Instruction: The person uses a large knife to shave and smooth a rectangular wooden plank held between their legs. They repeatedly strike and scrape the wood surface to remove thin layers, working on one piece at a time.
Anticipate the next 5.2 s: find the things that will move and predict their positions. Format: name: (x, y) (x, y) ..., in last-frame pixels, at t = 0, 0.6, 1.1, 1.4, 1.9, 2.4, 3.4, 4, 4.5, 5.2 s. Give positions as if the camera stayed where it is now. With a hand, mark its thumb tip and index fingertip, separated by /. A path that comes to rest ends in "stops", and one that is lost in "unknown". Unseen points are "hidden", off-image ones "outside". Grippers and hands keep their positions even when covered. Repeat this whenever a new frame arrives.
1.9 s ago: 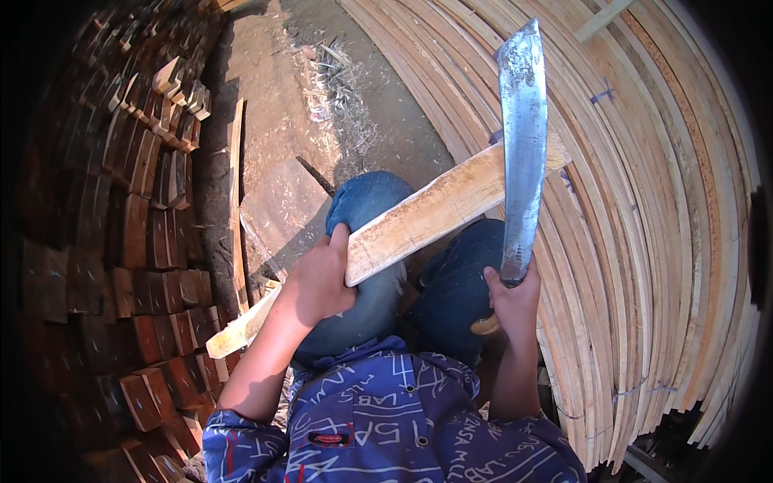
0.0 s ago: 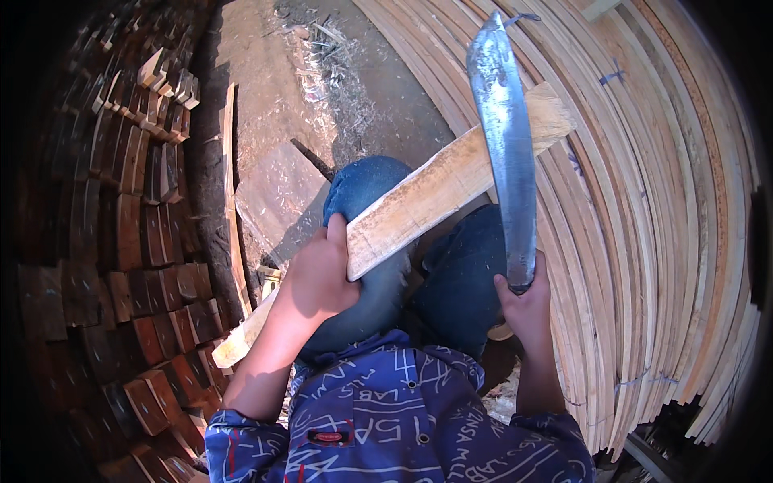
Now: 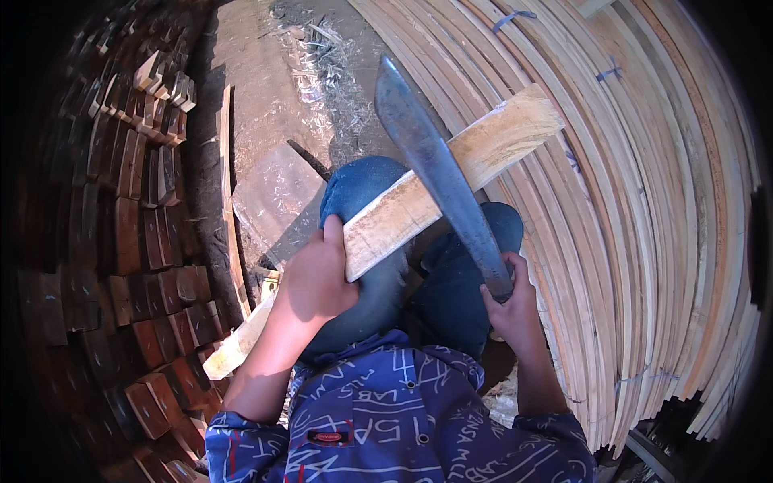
large steel knife with wooden handle: (449, 187) (507, 164) (518, 172) (498, 172) (507, 175) (447, 219) (462, 210) (450, 221) (444, 192) (488, 118)
pale rectangular wooden plank: (394, 219) (401, 212) (400, 209) (399, 210) (398, 203) (392, 208) (389, 197) (384, 204) (383, 192) (376, 228)
left hand: (341, 277)/(331, 236) (345, 272)/(334, 228) (347, 269)/(336, 230) (346, 271)/(334, 231) (347, 269)/(333, 228) (347, 267)/(333, 228) (345, 263)/(331, 224) (345, 262)/(332, 224) (350, 260)/(333, 226) (346, 291)/(318, 241)
right hand: (493, 283)/(512, 253) (492, 279)/(511, 254) (486, 287)/(506, 262) (485, 288)/(504, 262) (486, 288)/(506, 262) (479, 307)/(499, 279) (484, 311)/(503, 282) (478, 321)/(491, 288) (455, 300)/(471, 264) (433, 195)/(443, 204)

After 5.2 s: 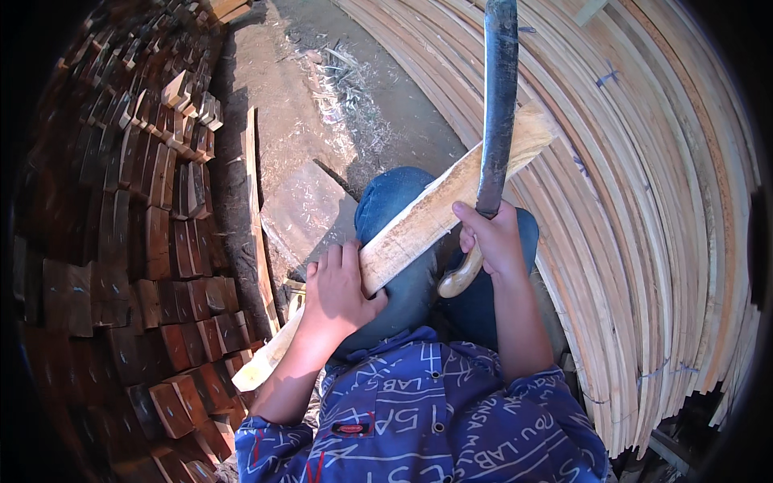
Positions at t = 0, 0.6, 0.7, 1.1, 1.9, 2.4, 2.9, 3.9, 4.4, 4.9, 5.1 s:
large steel knife with wooden handle: (498, 133) (495, 160) (497, 164) (497, 177) (483, 165) (455, 195) (466, 195) (445, 185) (518, 152) (465, 140) (396, 189)
pale rectangular wooden plank: (403, 237) (404, 238) (403, 236) (400, 231) (403, 216) (411, 227) (415, 224) (413, 225) (417, 223) (419, 215) (406, 231)
left hand: (377, 295)/(351, 249) (369, 304)/(339, 268) (370, 303)/(340, 269) (363, 304)/(339, 265) (353, 300)/(339, 263) (354, 284)/(342, 249) (363, 287)/(347, 248) (368, 290)/(349, 249) (369, 289)/(350, 249) stops
right hand: (454, 204)/(463, 212) (483, 242)/(501, 211) (483, 248)/(492, 224) (466, 266)/(477, 272) (487, 269)/(499, 274) (483, 290)/(494, 294) (479, 292)/(486, 292) (471, 283)/(481, 285) (493, 255)/(501, 271) (500, 255)/(510, 249) (487, 252)/(497, 243)

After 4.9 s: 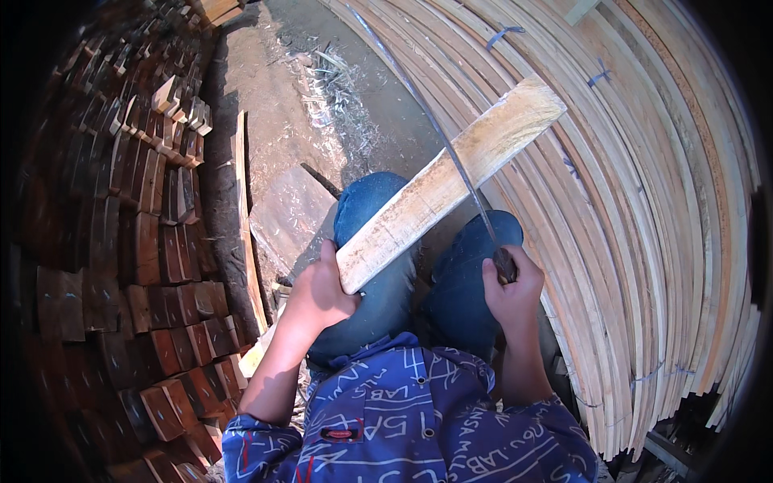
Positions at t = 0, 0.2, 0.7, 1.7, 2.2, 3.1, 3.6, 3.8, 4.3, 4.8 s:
large steel knife with wooden handle: (447, 145) (377, 195) (459, 128) (411, 199) (382, 194) (537, 88) (356, 194) (371, 196) (537, 79) (435, 102)
pale rectangular wooden plank: (401, 221) (388, 237) (391, 225) (376, 233) (361, 227) (381, 211) (364, 229) (364, 230) (380, 206) (375, 206)
right hand: (483, 261)/(494, 256) (470, 258)/(480, 249) (521, 215)/(532, 212) (512, 220)/(521, 214) (482, 231)/(491, 225) (528, 189)/(537, 212) (464, 222)/(473, 214) (477, 212)/(486, 204) (553, 186)/(557, 197) (490, 209)/(499, 213)

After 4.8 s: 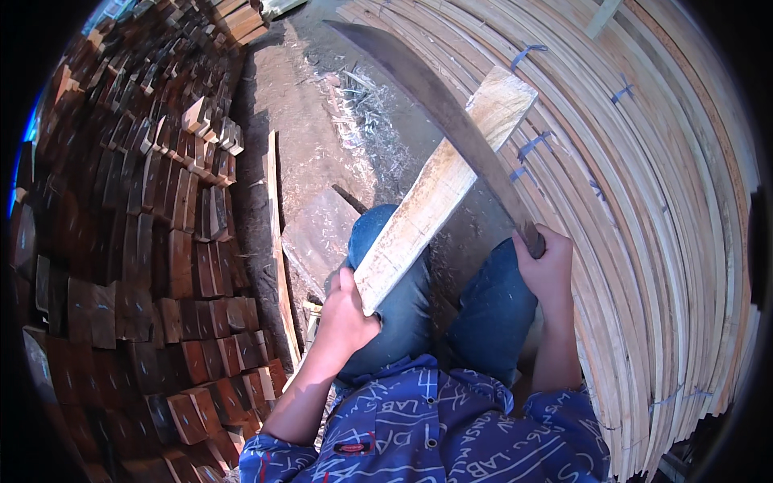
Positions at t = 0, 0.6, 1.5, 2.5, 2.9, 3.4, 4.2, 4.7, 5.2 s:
large steel knife with wooden handle: (461, 133) (410, 213) (393, 213) (385, 210) (419, 204) (521, 153) (385, 202) (418, 196) (534, 100)
pale rectangular wooden plank: (405, 235) (398, 247) (392, 249) (392, 246) (406, 245) (409, 227) (400, 242) (408, 242) (409, 238)
right hand: (515, 240)/(523, 244) (516, 236)/(524, 230) (499, 235)/(507, 228) (495, 235)/(502, 229) (529, 233)/(536, 229) (564, 225)/(570, 230) (492, 259)/(499, 247) (522, 240)/(530, 235) (571, 212)/(574, 213)

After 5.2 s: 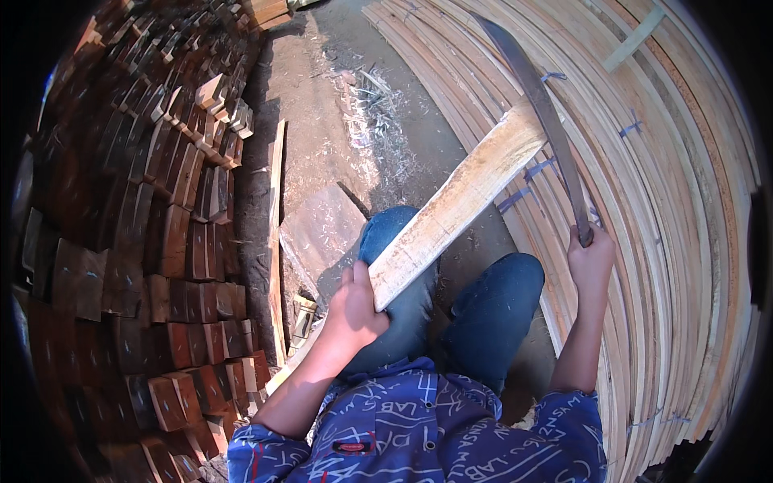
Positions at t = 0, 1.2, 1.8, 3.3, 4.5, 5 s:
large steel knife with wooden handle: (552, 124) (412, 210) (588, 149) (564, 226) (428, 242) (444, 200)
pale rectangular wooden plank: (419, 242) (416, 253) (423, 240) (417, 266) (421, 277) (425, 268)
left hand: (375, 310)/(361, 273) (376, 320)/(361, 282) (377, 320)/(361, 278) (379, 326)/(371, 296) (381, 333)/(370, 303) (380, 328)/(366, 300)
right hand: (574, 233)/(576, 234) (505, 269)/(508, 266) (597, 237)/(600, 248) (534, 278)/(537, 287) (514, 287)/(522, 282) (523, 285)/(528, 277)

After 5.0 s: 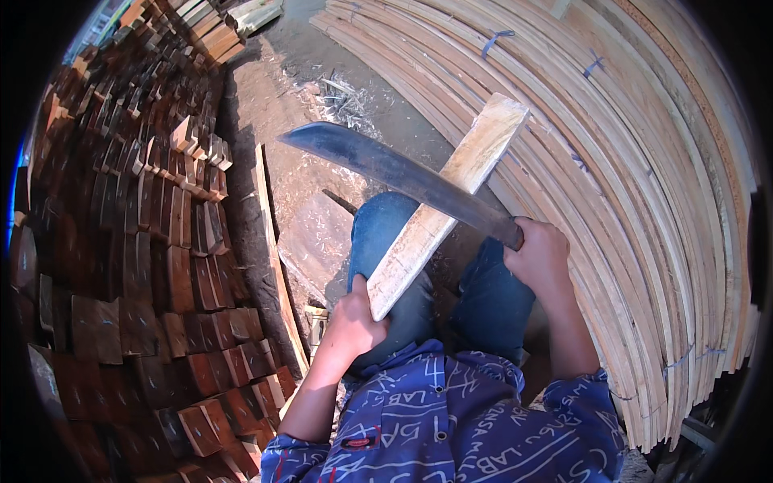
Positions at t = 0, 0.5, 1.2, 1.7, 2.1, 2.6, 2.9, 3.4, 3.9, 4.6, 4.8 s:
large steel knife with wooden handle: (413, 180) (407, 223) (530, 148) (521, 203) (528, 192) (536, 200) (579, 203) (419, 249) (410, 331) (399, 258) (305, 272)
pale rectangular wooden plank: (411, 250) (406, 259) (403, 253) (401, 248) (395, 244) (411, 261) (410, 260) (404, 273) (413, 263) (421, 253) (416, 262)
left hand: (379, 317)/(361, 292) (378, 320)/(362, 292) (372, 320)/(359, 293) (359, 322)/(366, 290) (369, 317)/(367, 297) (393, 309)/(371, 287) (398, 306)/(373, 288) (397, 306)/(372, 286) (398, 307)/(371, 287) (399, 309)/(371, 286) (400, 302)/(377, 288)
right hand: (512, 245)/(515, 236) (504, 244)/(512, 239) (518, 238)/(523, 251) (517, 249)/(525, 258) (522, 241)/(530, 255) (529, 237)/(535, 252) (547, 248)/(551, 261) (495, 323)/(510, 321) (518, 349)/(516, 333) (491, 333)/(500, 323) (419, 358)/(423, 347)

